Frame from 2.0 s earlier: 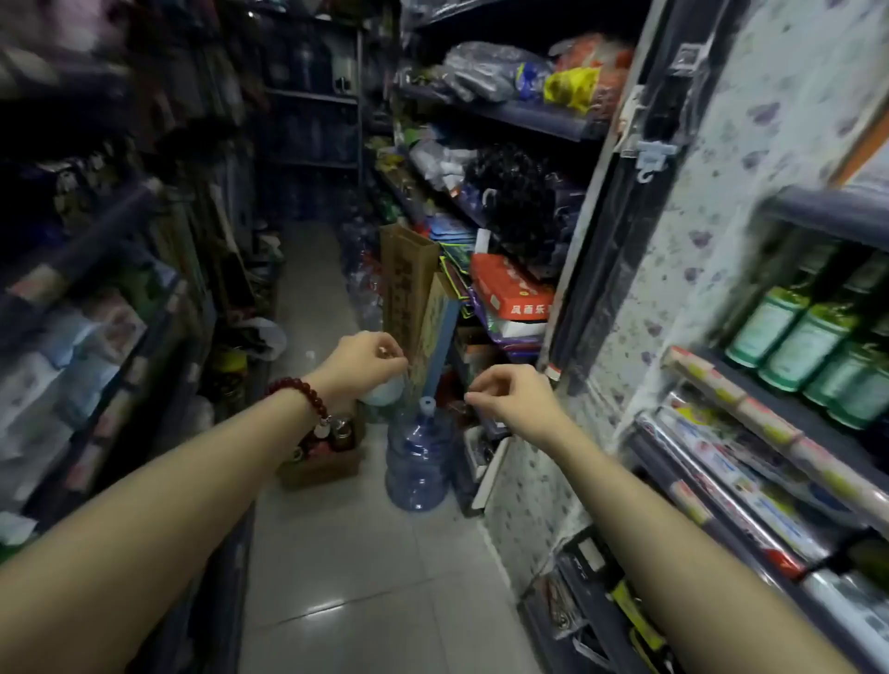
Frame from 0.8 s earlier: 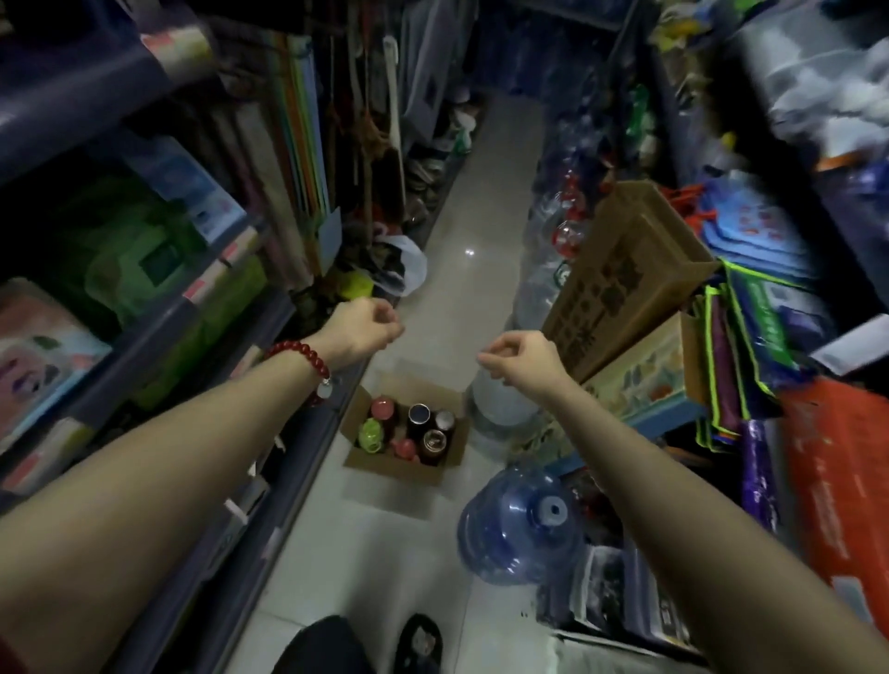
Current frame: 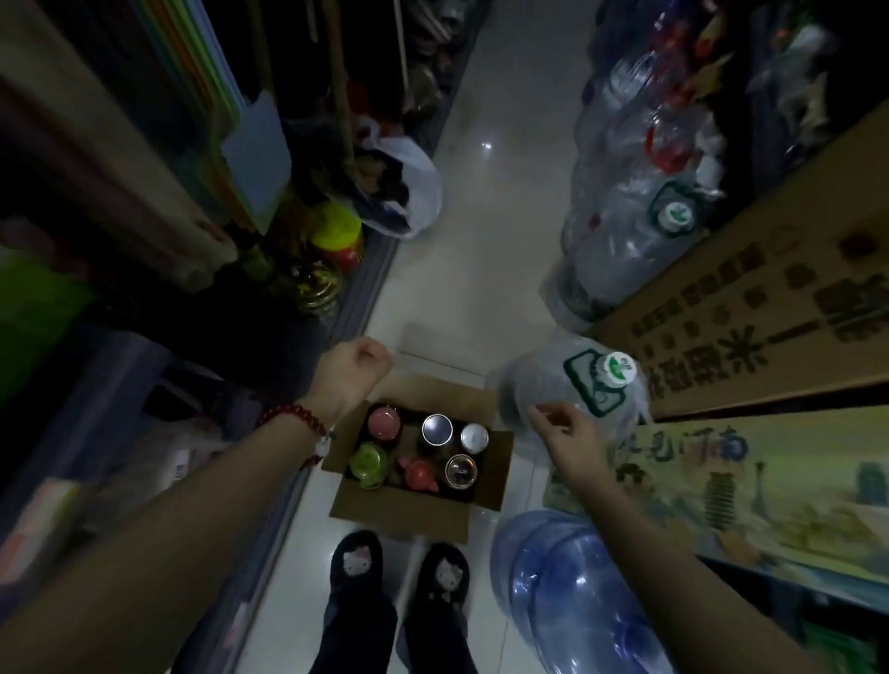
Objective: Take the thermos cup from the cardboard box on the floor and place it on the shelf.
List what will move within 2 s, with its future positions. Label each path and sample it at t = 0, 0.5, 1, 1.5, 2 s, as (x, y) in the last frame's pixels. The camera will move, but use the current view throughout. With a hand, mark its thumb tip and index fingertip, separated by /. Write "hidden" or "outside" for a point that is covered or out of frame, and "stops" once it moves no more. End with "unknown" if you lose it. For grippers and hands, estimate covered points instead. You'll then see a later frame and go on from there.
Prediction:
left hand: (388, 365)/(388, 365) (365, 426)/(345, 404) (364, 424)/(348, 413) (356, 419)/(351, 424) (352, 421)/(343, 427)
right hand: (528, 410)/(532, 415) (496, 458)/(527, 448) (489, 454)/(491, 454) (494, 451)/(489, 460) (511, 456)/(506, 471)

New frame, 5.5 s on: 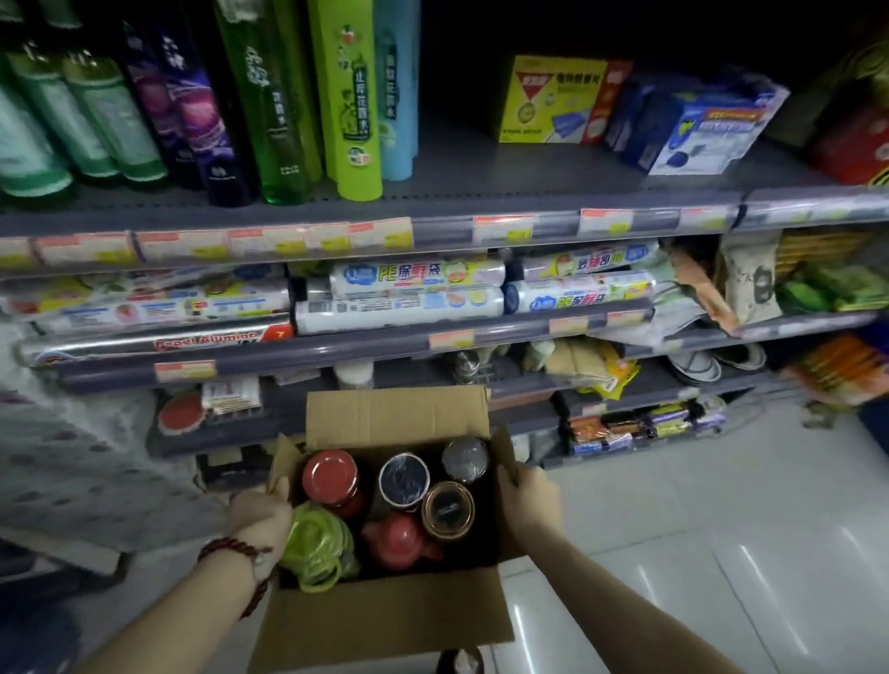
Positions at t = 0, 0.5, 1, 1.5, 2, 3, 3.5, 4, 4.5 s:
open cardboard box: (394, 521) (431, 484) (373, 522) outside outside outside outside outside outside
red thermos with black label: (333, 481) (374, 454) (295, 533) outside outside outside outside outside outside
dark blue thermos: (403, 482) (435, 448) (359, 487) outside outside outside outside outside outside
gold thermos: (447, 510) (477, 470) (408, 483) (265, 636) outside outside outside outside outside
clear glass bottle with silver lid: (465, 461) (486, 426) (397, 440) (234, 585) outside outside outside outside outside
lime green plastic bottle: (315, 546) (370, 509) (325, 584) outside outside outside outside outside outside
small bottle with pink lid and handles: (399, 539) (438, 503) (387, 531) outside outside outside outside stops
right hand: (505, 466)/(502, 483) (519, 428)/(514, 443) (426, 422)/(434, 434) (253, 549)/(268, 548) outside outside outside outside outside

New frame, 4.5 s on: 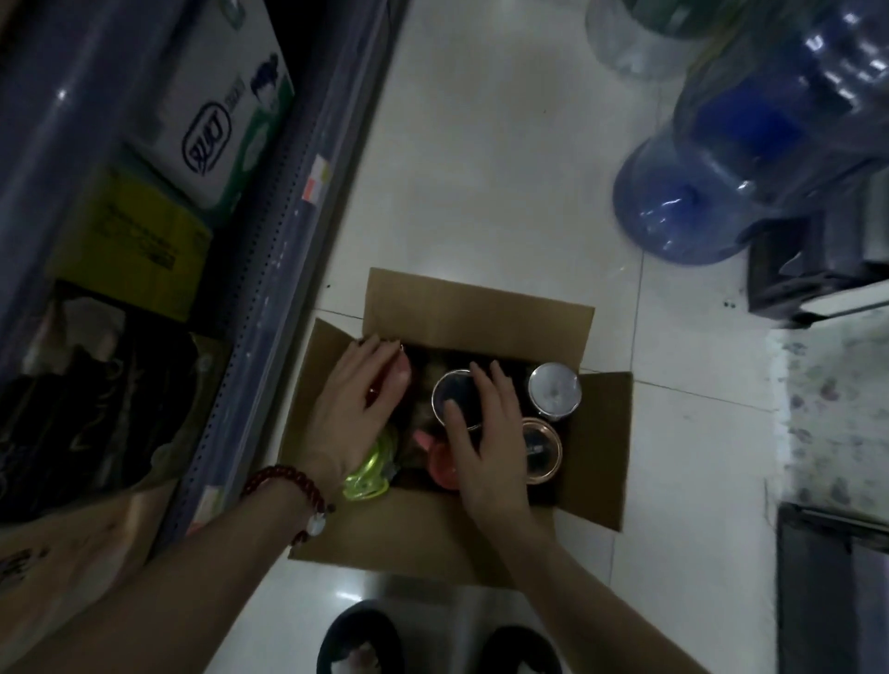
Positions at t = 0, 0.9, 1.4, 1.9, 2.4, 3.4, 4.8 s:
red thermos with black label: (389, 378) (390, 364) (391, 367) (375, 307) hidden hidden hidden
dark blue thermos: (457, 399) (467, 388) (483, 385) (537, 338) hidden hidden hidden
left hand: (406, 371)/(399, 335) (431, 396)/(399, 316) (412, 395)/(394, 322) (419, 321)/(344, 251) unknown
right hand: (447, 402)/(470, 362) (430, 388)/(479, 344) (450, 389)/(496, 350) (492, 349)/(554, 301) unknown

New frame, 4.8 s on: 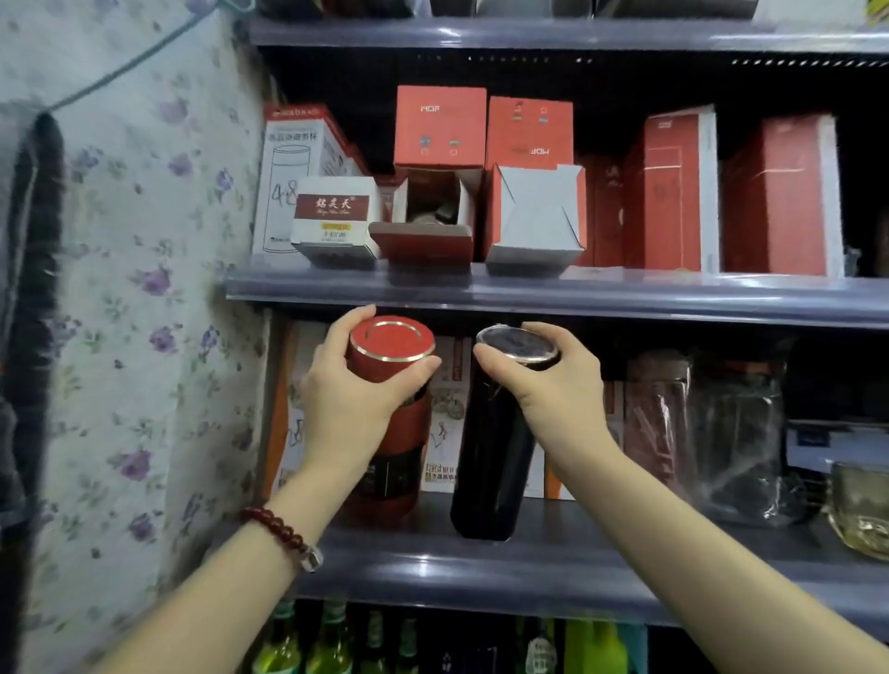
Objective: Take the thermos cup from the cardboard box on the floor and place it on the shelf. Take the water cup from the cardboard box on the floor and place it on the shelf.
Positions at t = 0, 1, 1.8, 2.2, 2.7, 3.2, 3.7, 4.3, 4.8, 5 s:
red thermos with black label: (389, 424) (401, 440) (450, 434) (441, 433) stops
dark blue thermos: (500, 434) (488, 441) (513, 434) (518, 408) stops
left hand: (436, 362)/(381, 307) (413, 430)/(394, 385) (475, 457)/(440, 420) (416, 466)/(393, 438) outside unknown
right hand: (477, 350)/(513, 321) (453, 437)/(500, 395) (488, 465)/(527, 420) (463, 471)/(475, 433) outside unknown

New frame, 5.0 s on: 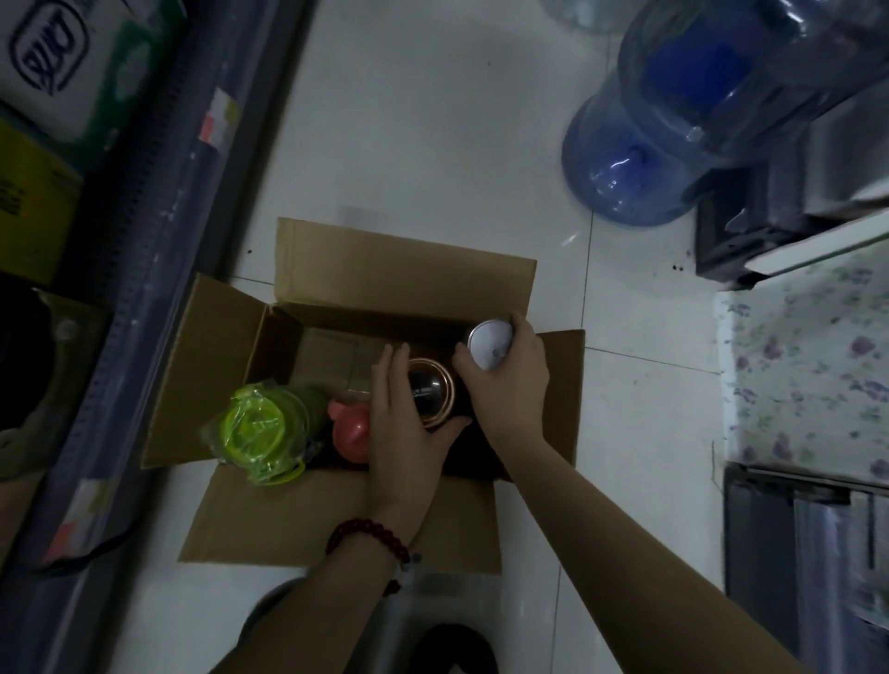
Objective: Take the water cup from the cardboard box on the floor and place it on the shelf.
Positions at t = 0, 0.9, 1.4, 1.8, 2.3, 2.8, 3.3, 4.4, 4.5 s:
gold thermos: (426, 393) (444, 412) (539, 415) hidden hidden hidden hidden hidden hidden
clear glass bottle with silver lid: (490, 346) (548, 357) (838, 352) hidden hidden hidden hidden hidden hidden
left hand: (464, 415)/(404, 343) (488, 443)/(434, 365) (593, 440)/(488, 289) unknown
right hand: (456, 344)/(508, 310) (509, 353)/(568, 310) (763, 323)/(876, 236) unknown

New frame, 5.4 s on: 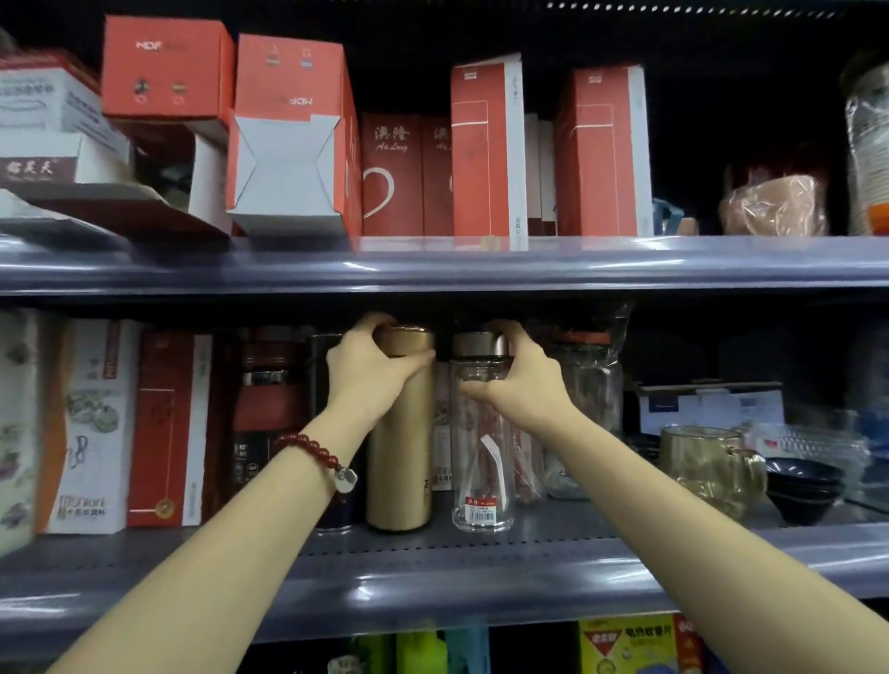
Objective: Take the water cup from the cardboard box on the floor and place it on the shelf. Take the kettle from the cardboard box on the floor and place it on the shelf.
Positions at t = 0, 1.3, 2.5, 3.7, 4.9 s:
left hand: (433, 349)/(399, 320) (410, 386)/(380, 320) unknown
right hand: (461, 378)/(490, 320) (462, 433)/(482, 378) unknown

